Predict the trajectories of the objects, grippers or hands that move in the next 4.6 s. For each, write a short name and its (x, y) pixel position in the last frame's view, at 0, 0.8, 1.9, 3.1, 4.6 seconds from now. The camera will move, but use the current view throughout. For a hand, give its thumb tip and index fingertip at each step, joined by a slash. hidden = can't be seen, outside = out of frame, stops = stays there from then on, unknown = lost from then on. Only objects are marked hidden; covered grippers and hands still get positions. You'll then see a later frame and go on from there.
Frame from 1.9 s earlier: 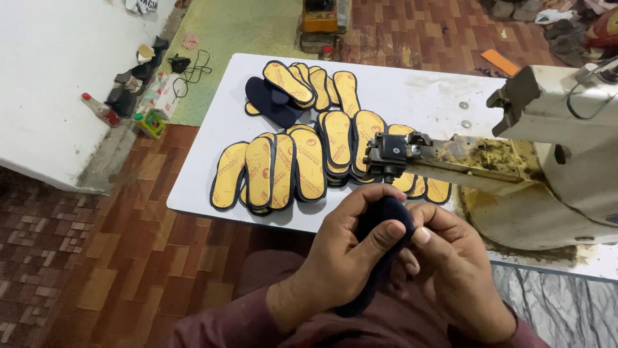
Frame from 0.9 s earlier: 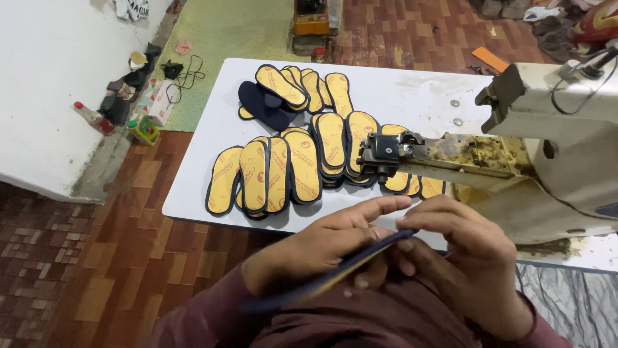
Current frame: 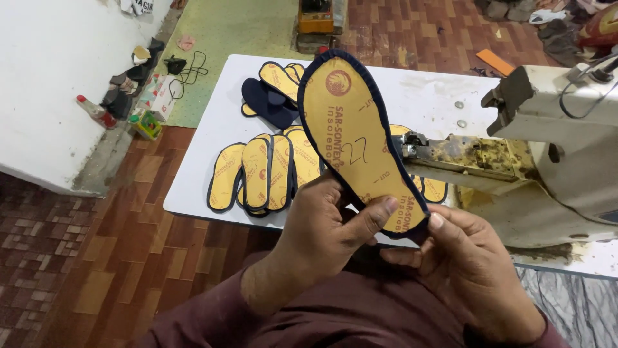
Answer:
yellow insole with navy fabric backing: (359, 145) (383, 143) (377, 108) (389, 197) (377, 260)
left hand: (392, 203)/(392, 186) (397, 198)/(402, 193) (385, 128)/(369, 130) (373, 168)/(375, 174) (372, 224)/(370, 220)
right hand: (430, 217)/(400, 210) (432, 220)/(410, 223) (387, 205)/(395, 213) (388, 206)/(377, 198) (392, 214)/(390, 216)

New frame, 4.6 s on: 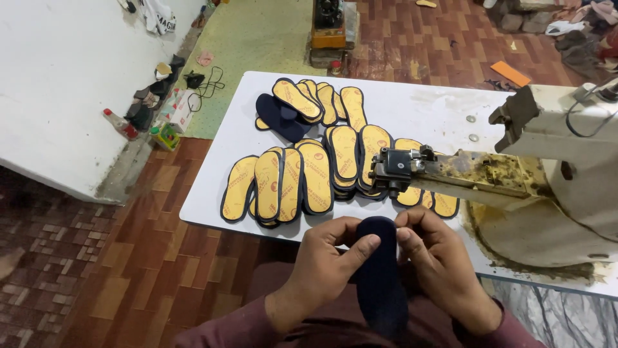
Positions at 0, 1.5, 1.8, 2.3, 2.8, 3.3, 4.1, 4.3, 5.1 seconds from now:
yellow insole with navy fabric backing: (380, 276) (283, 103) stops
yellow insole with navy fabric backing: hidden (364, 174) (352, 184) (340, 191) (356, 208) (369, 211) (368, 237) (370, 227) (400, 211)
yellow insole with navy fabric backing: hidden hidden hidden hidden (299, 193) (289, 186) stops
left hand: (378, 239)/(376, 236) (335, 191)/(296, 135) (338, 188)/(313, 132) (347, 183)/(349, 152) (291, 182)/(308, 174) (371, 213)/(375, 199) (371, 237)/(382, 224) (375, 224)/(380, 213) (387, 230)/(389, 200)
right hand: (399, 230)/(398, 232) (384, 199)/(385, 176) (372, 211)/(374, 188) (358, 218)/(360, 199) (376, 248)/(383, 224) (407, 200)/(398, 191) (484, 171)/(478, 181) (417, 213)/(406, 206) (411, 214)/(406, 231)

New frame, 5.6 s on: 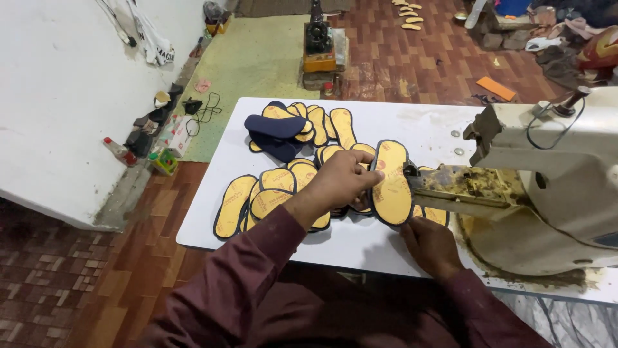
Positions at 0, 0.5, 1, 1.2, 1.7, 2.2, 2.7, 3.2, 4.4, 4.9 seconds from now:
yellow insole with navy fabric backing: (391, 183) (391, 175) (381, 158) (375, 151) (355, 167) (370, 169) (377, 195) (386, 185) (356, 163) (375, 167)
left hand: (381, 177)/(378, 167) (390, 174)/(382, 167) (385, 156)/(365, 164) (378, 151)/(357, 160) (371, 168)/(336, 165) (386, 161)/(389, 160) (385, 170)/(374, 169) (386, 182)/(361, 162) (382, 170)/(354, 166) (396, 167)/(398, 162)
right hand: (402, 221)/(409, 238) (401, 220)/(411, 227) (392, 227)/(403, 204) (393, 226)/(403, 205) (397, 229)/(405, 207) (398, 228)/(405, 204) (397, 229)/(405, 210) (398, 229)/(411, 219) (397, 229)/(403, 206) (400, 228)/(404, 204)

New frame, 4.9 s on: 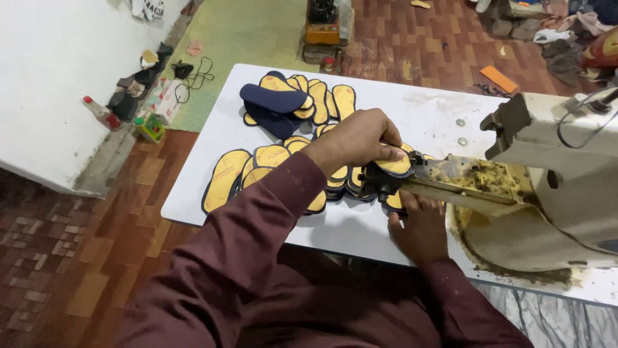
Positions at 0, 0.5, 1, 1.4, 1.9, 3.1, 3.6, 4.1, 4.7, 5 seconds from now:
yellow insole with navy fabric backing: (379, 153) (378, 160) (389, 191) (396, 172) (312, 143) (263, 134) stops
yellow insole with navy fabric backing: (263, 178) (263, 178) (263, 178) (263, 178) (263, 178) (294, 173) (356, 254) (382, 242) (388, 205) (404, 176)
left hand: (400, 155)/(402, 149) (396, 156)/(391, 157) (396, 171)/(383, 160) (397, 163)/(371, 138) (311, 121)/(332, 118) (312, 188)/(303, 162) (355, 269)/(349, 254) (377, 246)/(380, 213) (376, 210)/(364, 165) (393, 167)/(381, 151)
right hand: (395, 217)/(401, 192) (393, 217)/(401, 193) (397, 225)/(406, 197) (395, 215)/(405, 211) (394, 217)/(400, 192) (390, 221)/(393, 204) (391, 225)/(382, 244) (392, 236)/(362, 236) (434, 214)/(390, 229) (398, 222)/(406, 217)

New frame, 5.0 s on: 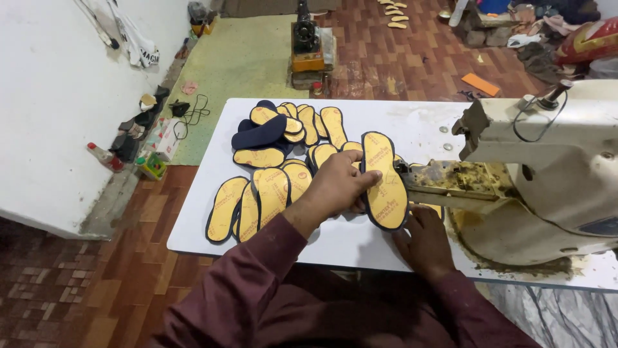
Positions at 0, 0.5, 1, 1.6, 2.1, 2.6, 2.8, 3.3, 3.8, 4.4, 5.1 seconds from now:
yellow insole with navy fabric backing: (384, 181) (377, 166) (359, 147) (347, 170) (362, 174) (369, 187) (367, 203) (381, 187) (374, 160) (343, 161) (359, 164)
left hand: (378, 175)/(368, 162) (373, 160)/(361, 163) (359, 146)/(339, 161) (355, 167)/(286, 145) (376, 167)/(375, 165) (376, 163)/(362, 163) (374, 171)/(359, 169) (377, 181)/(346, 158) (377, 160)/(364, 162) (362, 166)/(348, 174) (381, 165)/(380, 154)
right hand: (395, 228)/(402, 222) (392, 225)/(400, 216) (392, 225)/(396, 212) (393, 227)/(397, 213) (390, 227)/(398, 209) (391, 226)/(397, 209) (391, 227)/(398, 210) (387, 226)/(402, 212) (392, 226)/(397, 208) stops

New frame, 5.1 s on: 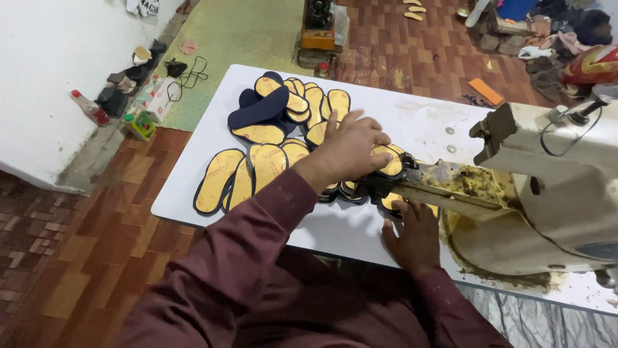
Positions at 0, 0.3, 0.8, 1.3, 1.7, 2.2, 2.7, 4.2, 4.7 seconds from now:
yellow insole with navy fabric backing: (259, 109) (259, 109) (259, 109) (259, 109) (259, 109) (259, 109) (259, 102) (248, 118) (248, 118)
yellow insole with navy fabric backing: (367, 153) (374, 154) (371, 164) (393, 194) (369, 148) (306, 142) (305, 105) stops
yellow insole with navy fabric backing: (268, 166) (268, 166) (268, 166) (268, 166) (268, 166) (268, 166) (268, 166) (365, 184) (359, 214)
left hand: (390, 157)/(389, 146) (391, 157)/(397, 149) (385, 162)/(378, 160) (387, 173)/(369, 173) (363, 137)/(366, 141) (301, 108)/(322, 134) (284, 121)/(272, 112) (299, 170)/(245, 101) (352, 210)/(355, 191)
right hand: (388, 220)/(395, 203) (389, 220)/(395, 203) (388, 220)/(394, 204) (382, 233)/(401, 207) (389, 220)/(395, 204) (392, 223)/(396, 205) (393, 221)/(396, 205) (356, 232)/(364, 211) (392, 218)/(367, 220)

